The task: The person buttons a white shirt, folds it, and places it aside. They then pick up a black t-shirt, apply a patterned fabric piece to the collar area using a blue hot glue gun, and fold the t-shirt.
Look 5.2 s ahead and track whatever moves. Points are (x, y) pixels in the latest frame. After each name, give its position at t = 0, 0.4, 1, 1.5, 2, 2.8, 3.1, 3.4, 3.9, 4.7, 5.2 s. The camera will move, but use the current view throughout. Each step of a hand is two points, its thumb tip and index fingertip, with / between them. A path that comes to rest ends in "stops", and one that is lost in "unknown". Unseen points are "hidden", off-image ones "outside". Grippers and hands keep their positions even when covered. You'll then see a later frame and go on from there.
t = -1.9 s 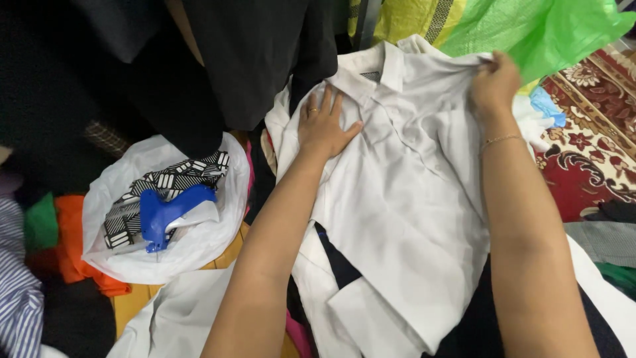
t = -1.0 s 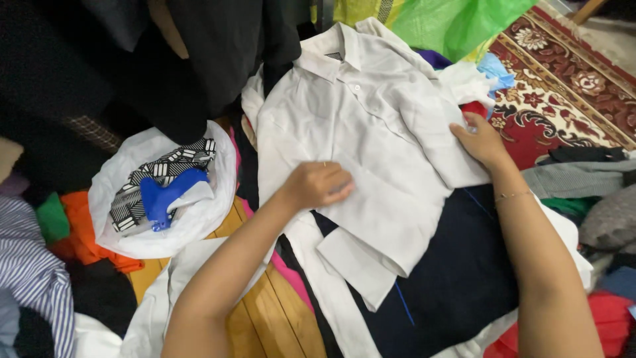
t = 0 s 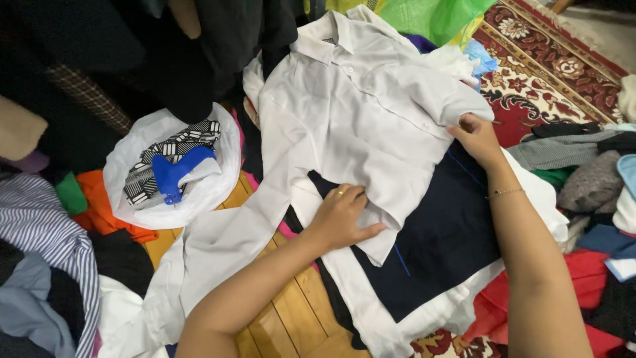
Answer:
white button-up shirt: (363, 134) (376, 122) (360, 105) (358, 103) (360, 100) (361, 98) (361, 101) (362, 98) (369, 115) (371, 132) (379, 134)
left hand: (384, 228)/(364, 204) (377, 164)/(372, 181) (340, 144)/(326, 131) (330, 140)/(328, 126) (327, 144)/(330, 130) (355, 153)/(369, 143) (359, 155)/(364, 150) (331, 151)/(331, 151) (388, 189)/(387, 184) (407, 206)/(410, 212) (428, 214)/(428, 221)
right hand: (445, 127)/(452, 125) (492, 97)/(496, 96) (443, 125)/(437, 117) (428, 144)/(426, 141) (446, 131)/(466, 112) (371, 162)/(376, 114) (411, 123)/(407, 107) (451, 111)/(449, 90) (385, 161)/(387, 153) (463, 125)/(472, 125) (498, 136)/(521, 138)

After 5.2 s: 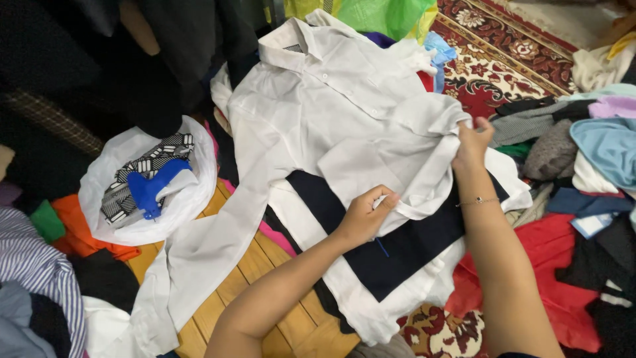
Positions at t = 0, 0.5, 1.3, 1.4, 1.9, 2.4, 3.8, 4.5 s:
white button-up shirt: (348, 127) (382, 165) (379, 163) (380, 162) (372, 157) (355, 158) (338, 150) (352, 154)
left hand: (396, 193)/(398, 200) (453, 285)/(448, 288) (267, 162)/(288, 144) (248, 153)/(266, 140) (250, 155)/(242, 141) (239, 85)/(238, 78) (237, 78)/(227, 75) (329, 150)/(330, 125)
right hand: (460, 117)/(482, 117) (533, 172)/(546, 152) (343, 232)/(350, 229) (343, 225)/(342, 225) (294, 226)/(297, 231) (328, 63)/(323, 60) (292, 33)/(309, 19) (335, 108)/(334, 88)

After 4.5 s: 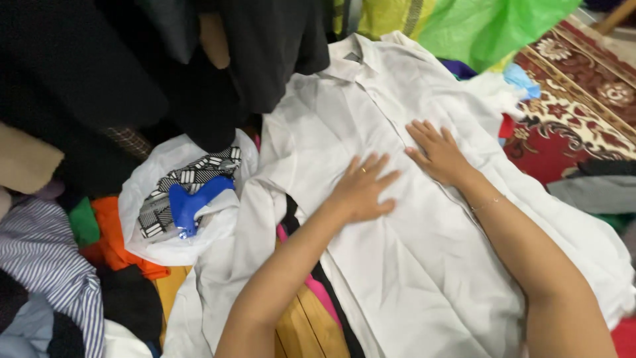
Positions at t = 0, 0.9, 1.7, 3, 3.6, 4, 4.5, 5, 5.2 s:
white button-up shirt: (417, 209) (423, 231) (428, 230) (443, 262) (403, 265) (416, 247) (433, 276) (433, 246) (423, 241)
left hand: (394, 204)/(399, 173) outside outside (268, 253)/(262, 249) (199, 311)/(161, 296) (179, 293)/(182, 284) (197, 226)/(210, 206) (407, 192)/(412, 181) (307, 144)/(306, 134)
right hand: (405, 151)/(406, 127) (569, 223)/(577, 218) outside (333, 217)/(337, 181) (305, 211)/(313, 176) unknown

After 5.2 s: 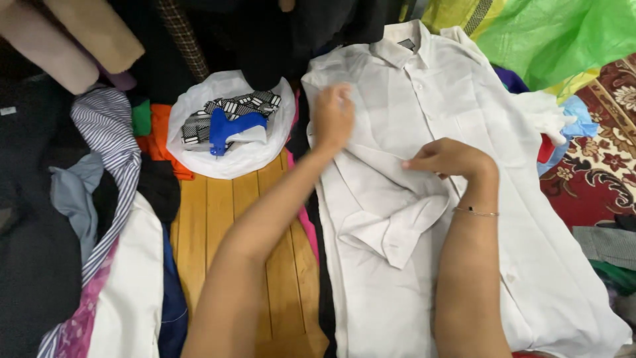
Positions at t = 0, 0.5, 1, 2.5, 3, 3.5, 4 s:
white button-up shirt: (422, 194) (431, 192) (427, 184) (427, 201) (423, 199) (427, 208) (260, 192)
left hand: (346, 99)/(348, 89) (319, 85)/(305, 69) (340, 72)/(330, 62) (344, 116)/(346, 99) (350, 112)/(341, 90) (353, 139)/(357, 115) (242, 142)/(250, 122)
right hand: (403, 166)/(413, 165) (414, 176)/(414, 172) (444, 139)/(442, 139) (540, 198)/(555, 143) (526, 204)/(533, 190) (466, 177)/(467, 159) (306, 159)/(302, 141)

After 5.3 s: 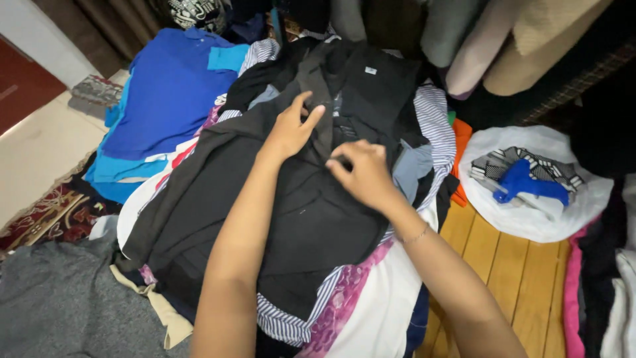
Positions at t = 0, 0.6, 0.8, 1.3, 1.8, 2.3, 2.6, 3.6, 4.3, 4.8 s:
black t-shirt with gray sleeves and white print: (303, 189) (309, 179) (308, 175) (309, 173) (311, 182) (312, 181) (320, 175) (326, 179) (328, 205) (377, 236)
left hand: (321, 108)/(311, 95) (243, 97)/(248, 90) (220, 111)/(207, 94) (210, 94)/(213, 93) (213, 100)/(211, 94) (236, 93)/(232, 90) (242, 90)/(238, 90) (269, 92)/(271, 84) (350, 126)/(353, 121) (433, 158)/(434, 158)
right hand: (329, 164)/(331, 159) (351, 125)/(359, 106) (372, 105)/(372, 104) (381, 91)/(379, 82) (352, 99)/(353, 95) (387, 79)/(389, 77) (422, 80)/(441, 77) (383, 101)/(402, 98) (469, 227)/(483, 213) (568, 283)/(592, 263)

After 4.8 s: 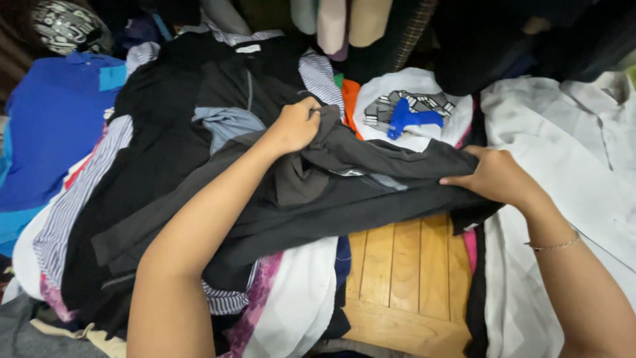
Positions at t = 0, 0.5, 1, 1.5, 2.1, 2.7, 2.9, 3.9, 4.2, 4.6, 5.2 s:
black t-shirt with gray sleeves and white print: (308, 204) (384, 200) (382, 203) (418, 197) (412, 211) (405, 226) (404, 231) (401, 234) (401, 235) (401, 238) (409, 239)
left hand: (317, 112)/(320, 113) (388, 118)/(391, 117) (355, 128)/(357, 129) (396, 119)/(396, 117) (344, 119)/(346, 108) (423, 177)/(420, 177) (431, 188)/(431, 181) (432, 181)/(427, 181) (425, 168)/(425, 170) (425, 171)/(426, 167) (427, 173)/(428, 175)
right hand: (442, 182)/(458, 162) (560, 146)/(591, 135) (512, 192)/(521, 195) (589, 152)/(601, 149) (561, 165)/(565, 181) (461, 180)/(456, 177) (450, 187)/(448, 180) (455, 170)/(454, 166) (445, 179)/(446, 173) (446, 176)/(453, 177) (449, 138)/(452, 135)

